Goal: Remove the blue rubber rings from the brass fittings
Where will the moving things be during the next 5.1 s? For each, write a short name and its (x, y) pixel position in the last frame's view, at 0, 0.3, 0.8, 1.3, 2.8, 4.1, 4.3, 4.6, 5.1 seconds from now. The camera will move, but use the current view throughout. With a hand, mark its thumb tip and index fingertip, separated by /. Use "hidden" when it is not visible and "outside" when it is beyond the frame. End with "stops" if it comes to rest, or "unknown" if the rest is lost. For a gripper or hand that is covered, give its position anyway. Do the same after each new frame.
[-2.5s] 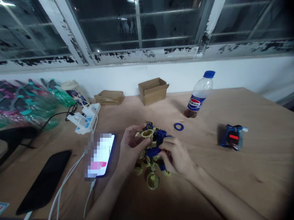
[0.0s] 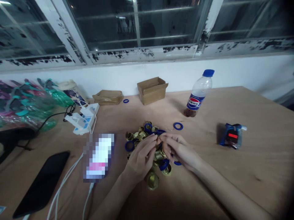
round brass fitting: (158, 141) (158, 143) (158, 144) (152, 138) (149, 144) stops
left hand: (153, 149)/(157, 141) (155, 148)/(160, 137) (155, 149)/(159, 138) (151, 143)/(151, 134) (152, 144)/(149, 137) (152, 143)/(150, 136) (152, 143)/(150, 136) (152, 142)/(151, 137) (148, 141)/(150, 138)
right hand: (160, 137)/(159, 146) (160, 138)/(167, 149) (158, 143)/(166, 154) (164, 132)/(163, 142) (162, 136)/(159, 137) (162, 140)/(153, 129) stops

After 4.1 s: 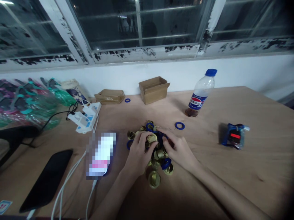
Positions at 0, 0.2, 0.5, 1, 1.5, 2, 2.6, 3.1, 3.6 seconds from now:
flat blue rubber ring: (180, 125) (180, 125) (180, 125) (180, 125) (180, 125) (178, 125) (176, 125) (171, 125) (167, 132)
left hand: (154, 142)/(153, 135) (154, 141)/(152, 135) (154, 141)/(153, 135) (150, 139)/(152, 136) (151, 139)/(152, 139) (148, 138)/(149, 138) stops
right hand: (165, 139)/(155, 128) (165, 138)/(155, 128) (164, 139)/(155, 127) (164, 140)/(155, 127) (164, 143)/(154, 132) (180, 127)/(180, 127) (178, 126)/(177, 128) (175, 123)/(178, 129) (167, 134)/(164, 132)

